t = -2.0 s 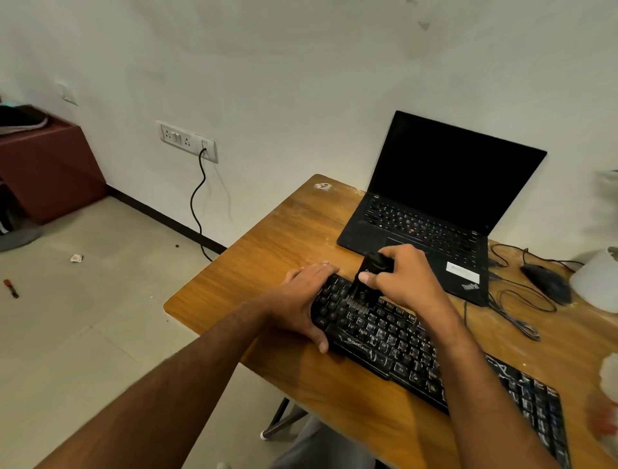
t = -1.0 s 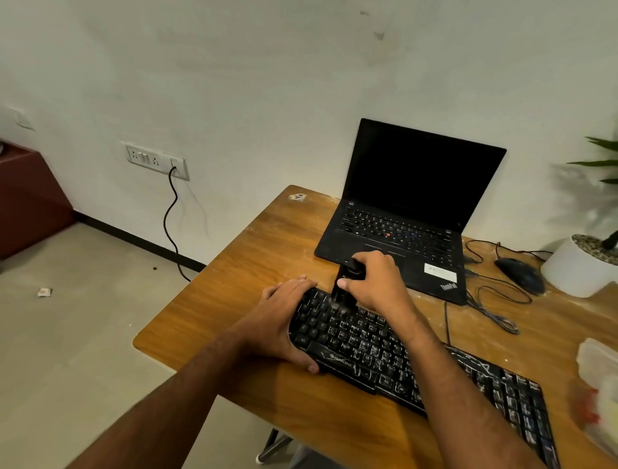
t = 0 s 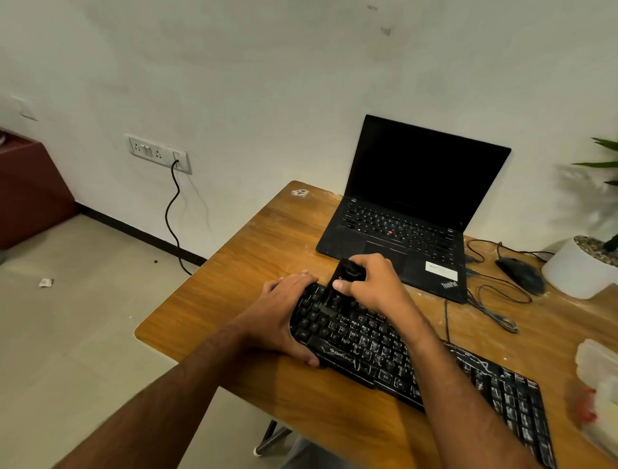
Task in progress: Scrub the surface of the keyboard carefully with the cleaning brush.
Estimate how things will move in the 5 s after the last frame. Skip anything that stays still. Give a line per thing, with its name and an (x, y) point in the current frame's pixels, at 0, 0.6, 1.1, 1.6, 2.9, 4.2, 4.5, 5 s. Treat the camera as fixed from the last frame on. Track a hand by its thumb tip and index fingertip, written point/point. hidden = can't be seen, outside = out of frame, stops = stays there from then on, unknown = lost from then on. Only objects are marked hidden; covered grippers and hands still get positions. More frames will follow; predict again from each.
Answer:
black cleaning brush: (342, 283) (351, 283) (346, 287) (350, 300) (340, 306) (338, 326) (334, 310) (358, 326)
right hand: (334, 284)/(342, 279) (340, 283)/(349, 274) (335, 291)/(341, 277) (340, 300)/(348, 286) (329, 307)/(333, 297) (327, 333)/(322, 316) (324, 314)/(325, 304) (349, 331)/(346, 315)

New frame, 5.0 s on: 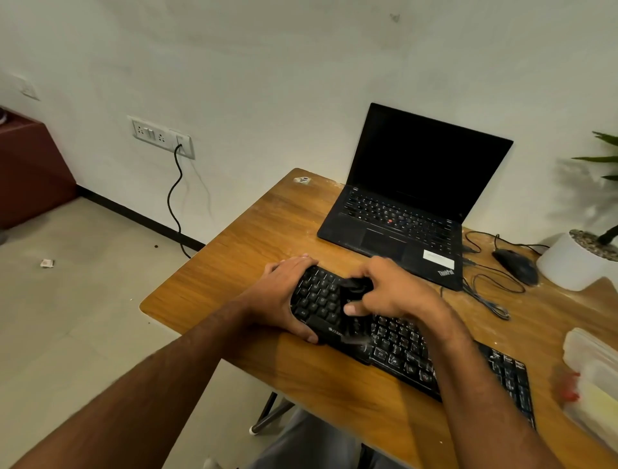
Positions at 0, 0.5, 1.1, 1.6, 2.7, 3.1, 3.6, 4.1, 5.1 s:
black cleaning brush: (355, 306) (353, 308) (373, 323) (372, 317) (362, 297) (357, 294) (369, 298) (364, 276) (375, 285)
left hand: (316, 336)/(318, 260) (316, 336)/(317, 260) (317, 337)/(318, 260) (316, 337)/(318, 260) (329, 344)/(343, 280) stops
right hand: (346, 310)/(344, 294) (344, 317)/(340, 299) (362, 333)/(360, 317) (361, 325)/(361, 309) (346, 300)/(353, 288) (345, 298)/(350, 287) (358, 297)/(364, 284) (352, 279)/(361, 271) (365, 285)/(370, 269)

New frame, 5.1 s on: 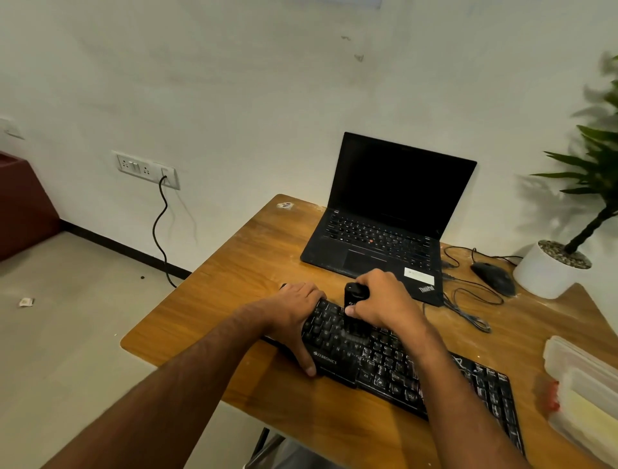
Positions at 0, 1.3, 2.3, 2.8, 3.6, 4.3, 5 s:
black cleaning brush: (356, 306) (355, 302) (344, 280) (351, 285) (362, 294) (355, 298) (385, 313)
right hand: (346, 307)/(351, 291) (346, 306)/(350, 292) (337, 282)/(343, 272) (345, 286)/(351, 272) (355, 296)/(359, 280) (348, 302)/(350, 288) (379, 316)/(382, 302)

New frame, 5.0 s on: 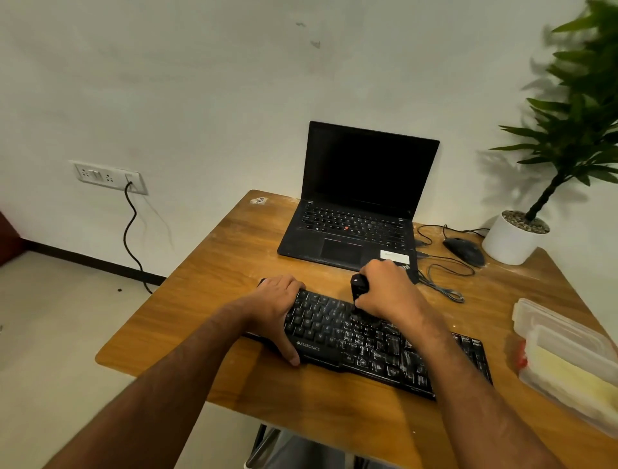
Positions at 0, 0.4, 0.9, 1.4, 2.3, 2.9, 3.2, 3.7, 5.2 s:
black cleaning brush: (362, 295) (335, 284) (345, 277) (346, 274) (368, 283) (369, 280) (364, 293) (370, 295) (356, 311)
left hand: (298, 358)/(308, 288) (320, 368)/(324, 292) stops
right hand: (357, 299)/(359, 285) (320, 291)/(329, 280) (335, 276)/(342, 266) (339, 274)/(345, 265) (357, 286)/(366, 271) (358, 278)/(366, 262) (353, 297)/(362, 279) (358, 296)/(367, 280) (344, 320)/(346, 305)

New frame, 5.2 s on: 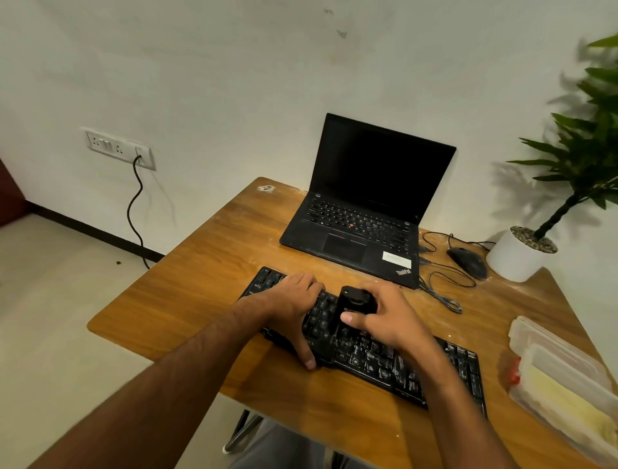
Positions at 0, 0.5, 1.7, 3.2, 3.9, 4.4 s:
black cleaning brush: (353, 309) (360, 302) (361, 305) (365, 330) (379, 329) (380, 321)
left hand: (312, 362)/(324, 289) (312, 363)/(324, 288) (312, 363)/(325, 289) (333, 373)/(343, 297) stops
right hand: (340, 317)/(344, 302) (350, 303)/(356, 292) (354, 305)/(359, 297) (352, 333)/(361, 319) (366, 328)/(375, 313) (364, 322)/(375, 306)

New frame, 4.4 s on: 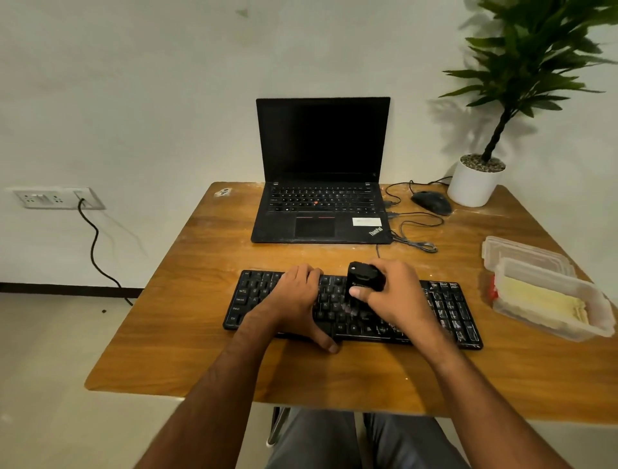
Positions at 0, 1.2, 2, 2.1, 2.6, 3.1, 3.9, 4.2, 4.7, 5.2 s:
black cleaning brush: (362, 285) (340, 282) (360, 267) (345, 269) (351, 262) (363, 268) (346, 266) (373, 268) (361, 265) (362, 262)
right hand: (348, 290)/(354, 273) (329, 285)/(334, 271) (347, 267)/(353, 251) (333, 274)/(336, 256) (341, 263)/(345, 251) (352, 272)/(356, 253) (336, 269)/(342, 255) (361, 272)/(367, 252) (351, 266)/(358, 245) (353, 264)/(360, 245)

